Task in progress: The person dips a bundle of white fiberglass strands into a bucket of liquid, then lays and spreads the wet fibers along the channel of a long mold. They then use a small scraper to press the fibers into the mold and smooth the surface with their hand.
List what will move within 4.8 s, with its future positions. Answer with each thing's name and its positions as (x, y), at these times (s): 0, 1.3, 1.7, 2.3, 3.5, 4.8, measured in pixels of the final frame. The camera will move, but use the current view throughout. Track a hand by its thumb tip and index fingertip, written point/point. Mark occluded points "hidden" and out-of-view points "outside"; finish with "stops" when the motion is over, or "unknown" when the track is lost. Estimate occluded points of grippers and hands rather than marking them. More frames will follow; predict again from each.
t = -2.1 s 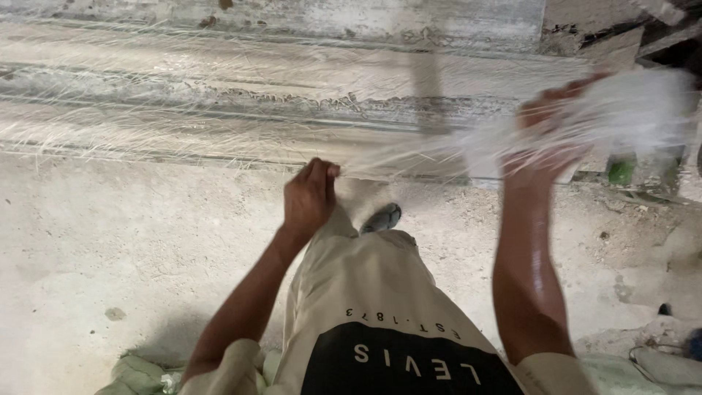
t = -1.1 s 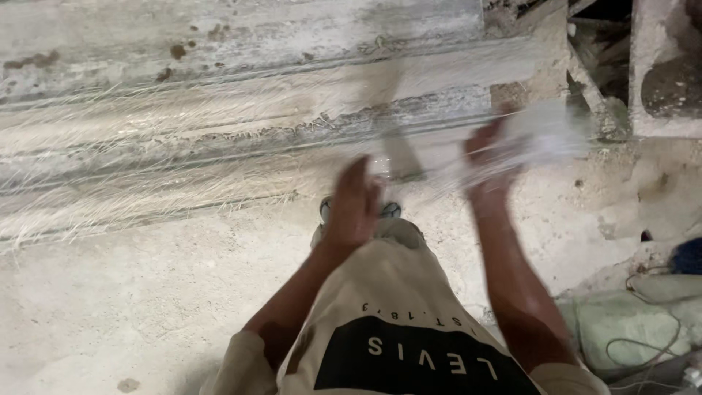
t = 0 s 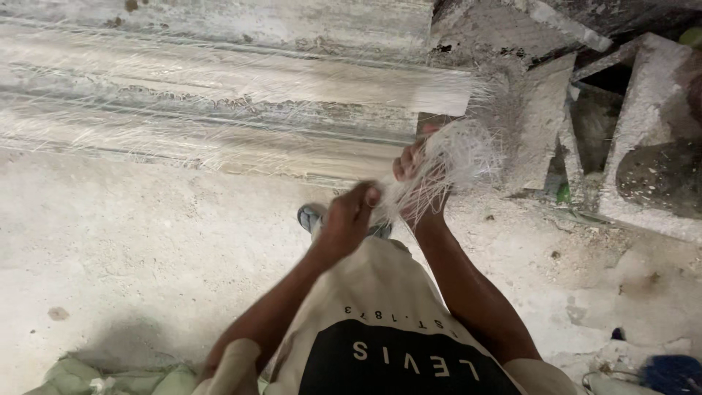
bundle of white fiberglass strands: (452, 159) outside (599, 211) outside (545, 102) (76, 56)
left hand: (362, 190)/(361, 181) (422, 173)/(422, 171) (418, 166)/(416, 143) (415, 169)/(414, 165) (268, 147)/(266, 143) outside
right hand: (465, 151)/(443, 131) outside (604, 202)/(599, 180) outside (570, 75)/(556, 72) (59, 34)/(66, 12)

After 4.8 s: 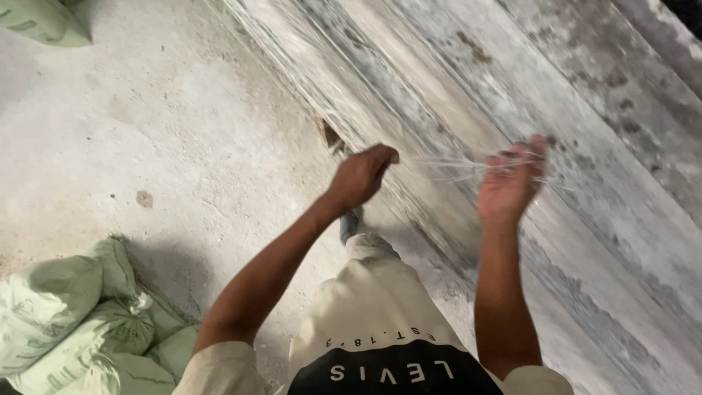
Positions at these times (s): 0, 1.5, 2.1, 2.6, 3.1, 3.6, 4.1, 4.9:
bundle of white fiberglass strands: (507, 165) outside hidden hidden hidden hidden hidden hidden
left hand: (391, 160)/(395, 155) outside outside outside outside outside outside outside
right hand: (526, 153)/(538, 138) outside outside outside outside outside outside outside

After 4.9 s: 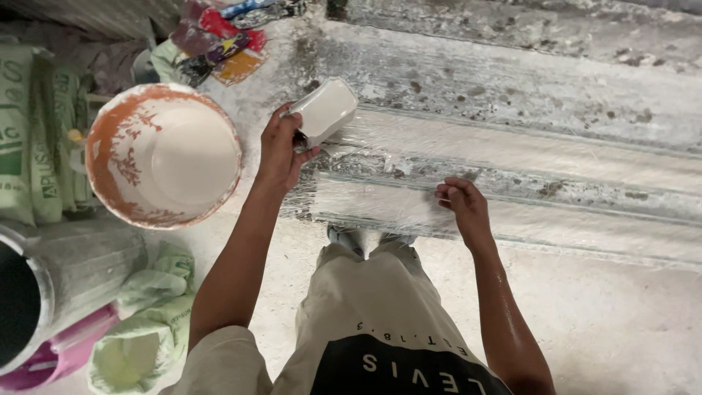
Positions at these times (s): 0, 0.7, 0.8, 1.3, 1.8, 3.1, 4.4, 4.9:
small metal scoop with black handle: (322, 112) (321, 119) (323, 118) (360, 121) (442, 129) outside outside outside
left hand: (295, 115)/(295, 101) (307, 109)/(305, 98) (308, 109)/(305, 99) (350, 112)/(348, 100) (431, 119)/(430, 106) outside outside outside
right hand: (453, 189)/(446, 182) (461, 199)/(455, 192) (460, 200)/(454, 192) (466, 212)/(461, 203) (517, 236)/(512, 227) outside outside outside

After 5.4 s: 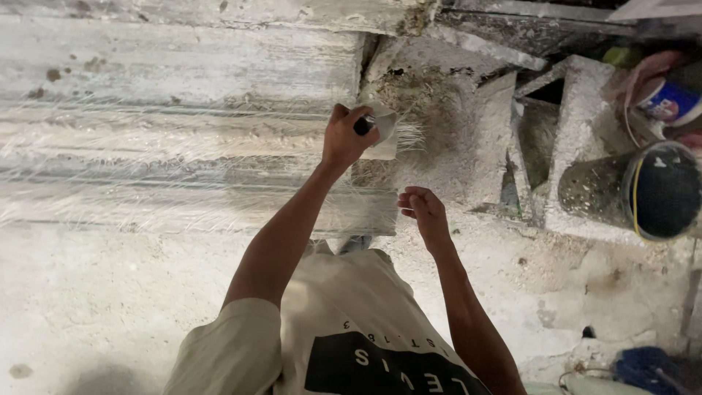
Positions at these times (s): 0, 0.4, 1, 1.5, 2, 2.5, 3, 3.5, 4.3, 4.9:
small metal scoop with black handle: (376, 122) (306, 126) (40, 114) outside outside outside outside outside outside outside
left hand: (379, 127)/(370, 105) (313, 130)/(298, 110) (76, 124)/(37, 100) outside outside outside outside outside outside outside
right hand: (414, 197)/(407, 190) (392, 182)/(385, 178) (217, 165)/(215, 160) (44, 142)/(47, 139) outside outside outside outside outside outside

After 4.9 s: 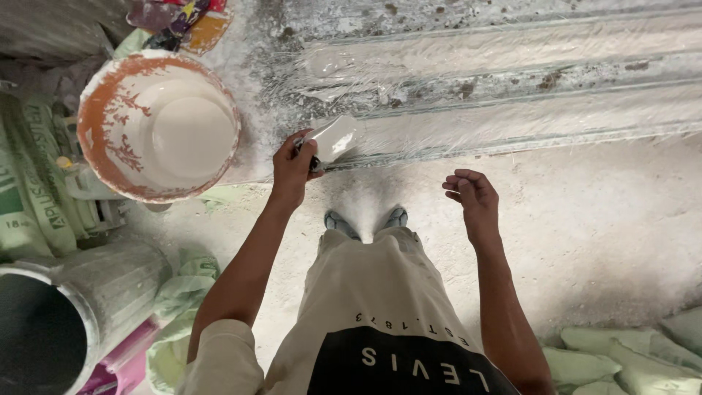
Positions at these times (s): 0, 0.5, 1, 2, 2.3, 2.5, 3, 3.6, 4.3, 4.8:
small metal scoop with black handle: (331, 139) (320, 139) (363, 131) (579, 95) (658, 92) (701, 90) outside outside outside outside
left hand: (312, 141)/(312, 131) (304, 140)/(301, 130) (352, 129)/(347, 117) (579, 90)/(573, 74) (657, 91)/(656, 74) (701, 92)/(701, 74) outside outside outside outside
right hand: (463, 181)/(457, 173) (460, 186)/(453, 179) (487, 199)/(480, 192) (688, 203)/(678, 195) outside outside outside outside outside outside

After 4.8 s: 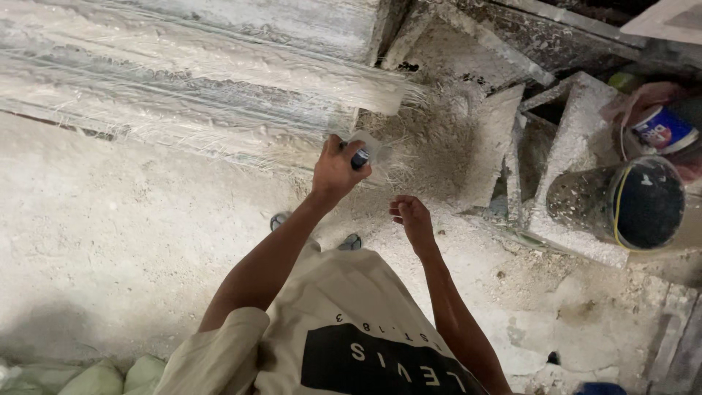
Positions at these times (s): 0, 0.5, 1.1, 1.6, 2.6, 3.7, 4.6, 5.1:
small metal scoop with black handle: (363, 151) (227, 115) (5, 78) outside outside outside hidden hidden
left hand: (367, 166)/(362, 141) (239, 136)/(220, 111) (22, 80)/outside outside outside outside outside outside
right hand: (399, 200)/(393, 195) (364, 175)/(358, 170) (130, 103)/(126, 99) outside outside outside outside outside

